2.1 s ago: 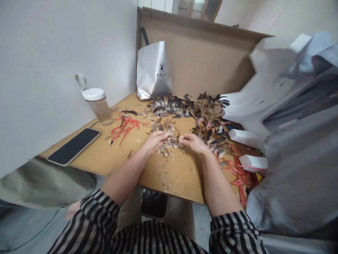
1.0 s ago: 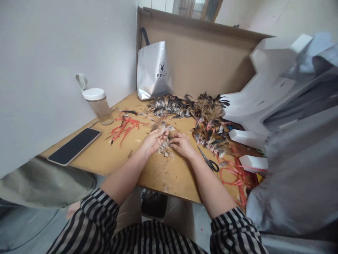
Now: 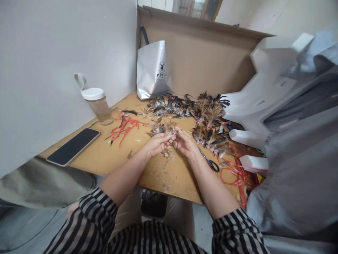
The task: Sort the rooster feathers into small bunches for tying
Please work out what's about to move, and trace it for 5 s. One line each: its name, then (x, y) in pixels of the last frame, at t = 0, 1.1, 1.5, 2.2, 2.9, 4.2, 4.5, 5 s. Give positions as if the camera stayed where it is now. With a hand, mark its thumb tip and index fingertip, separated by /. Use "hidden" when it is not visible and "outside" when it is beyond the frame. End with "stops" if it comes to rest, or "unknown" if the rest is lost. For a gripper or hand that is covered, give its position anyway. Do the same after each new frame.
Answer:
brown feather with white base: hidden hidden hidden hidden hidden (178, 144) (178, 144) (179, 135)
left hand: (171, 138)/(173, 136) (172, 138)/(173, 140) (173, 138)/(172, 140) (173, 140)/(172, 143) (174, 140)/(173, 144) (173, 137)/(172, 141) stops
right hand: (179, 132)/(177, 130) (172, 133)/(174, 137) (172, 134)/(175, 139) (172, 135)/(174, 140) (172, 136)/(175, 141) (182, 151)/(185, 149) (185, 149)/(186, 149) (181, 135)/(181, 137)

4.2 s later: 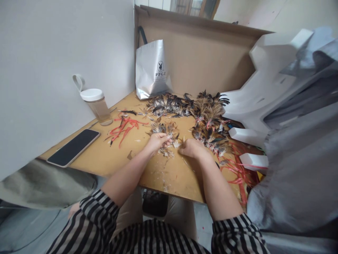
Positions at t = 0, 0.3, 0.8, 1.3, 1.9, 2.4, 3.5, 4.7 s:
brown feather with white base: (177, 144) (177, 144) (178, 134) (172, 131) hidden hidden hidden hidden
left hand: (172, 136)/(172, 140) (172, 136)/(171, 140) (171, 136)/(171, 138) (172, 137)/(173, 138) (173, 137)/(172, 140) (171, 135)/(170, 137) (174, 139)/(173, 142) (167, 133)/(167, 135)
right hand: (181, 150)/(185, 148) (185, 148)/(185, 148) (180, 134)/(180, 136) (173, 134)/(173, 135) (173, 134)/(174, 136) (178, 147)/(178, 145) (176, 141)/(176, 143) (177, 147)/(180, 147)

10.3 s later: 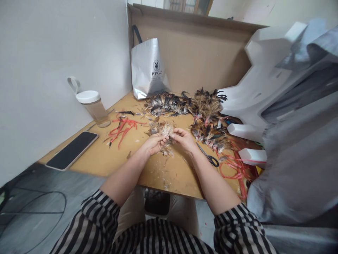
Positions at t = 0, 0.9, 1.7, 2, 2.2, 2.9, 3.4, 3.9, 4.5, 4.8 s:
small bunch of brown feathers: (166, 131) (168, 130) (170, 132) (171, 132) (171, 132) (164, 127) (162, 125) (158, 124) stops
left hand: (167, 137)/(168, 135) (173, 139)/(172, 141) (172, 143)/(172, 145) (173, 142)/(173, 144) (173, 141)/(173, 145) (169, 133)/(169, 135) (165, 131)/(166, 132) (162, 129)/(163, 129) stops
right hand: (172, 135)/(171, 133) (171, 135)/(173, 137) (169, 138)/(173, 140) (170, 137)/(177, 140) (170, 136)/(176, 139) (184, 128)/(184, 128) (181, 135)/(178, 133) (179, 134)/(175, 133) (179, 136)/(176, 136) (169, 140)/(169, 141)

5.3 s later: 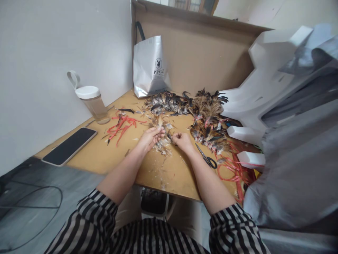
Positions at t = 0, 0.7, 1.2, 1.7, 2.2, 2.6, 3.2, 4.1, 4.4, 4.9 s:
small bunch of brown feathers: (159, 124) (160, 126) (164, 127) (165, 129) (163, 128) (162, 126) (162, 127) (166, 129) stops
dark-tipped feather: hidden (171, 132) (175, 122) (184, 132) (183, 127) (172, 131) hidden hidden hidden hidden
left hand: (162, 129)/(163, 129) (162, 130)/(163, 130) (166, 133)/(168, 133) (167, 133)/(168, 134) (167, 133)/(167, 134) (167, 133)/(167, 135) (167, 132)/(168, 133) (169, 135)/(170, 139) stops

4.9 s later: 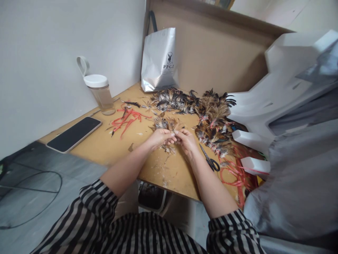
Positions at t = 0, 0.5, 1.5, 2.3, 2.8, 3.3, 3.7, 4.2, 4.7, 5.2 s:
small bunch of brown feathers: (173, 127) (169, 125) (170, 126) (171, 124) (168, 122) (171, 124) (173, 127) (172, 126) (169, 122) (169, 122)
dark-tipped feather: hidden hidden hidden (184, 144) (181, 134) (185, 123) (182, 124) hidden hidden hidden
left hand: (176, 135)/(175, 139) (173, 131)/(174, 132) (174, 132)/(175, 134) (175, 131)/(175, 133) (172, 129)/(173, 129) (173, 131)/(174, 131) (175, 133)/(176, 136) (174, 133)/(175, 134) (172, 129)/(172, 130) (172, 130)/(173, 130)
right hand: (176, 131)/(179, 135) (173, 135)/(175, 129) (174, 135)/(175, 131) (180, 131)/(179, 131) (183, 139)/(183, 141) (183, 132)/(182, 134) (177, 131)/(178, 133) (179, 131)/(179, 132) (179, 136)/(179, 136) (179, 132)/(179, 134)

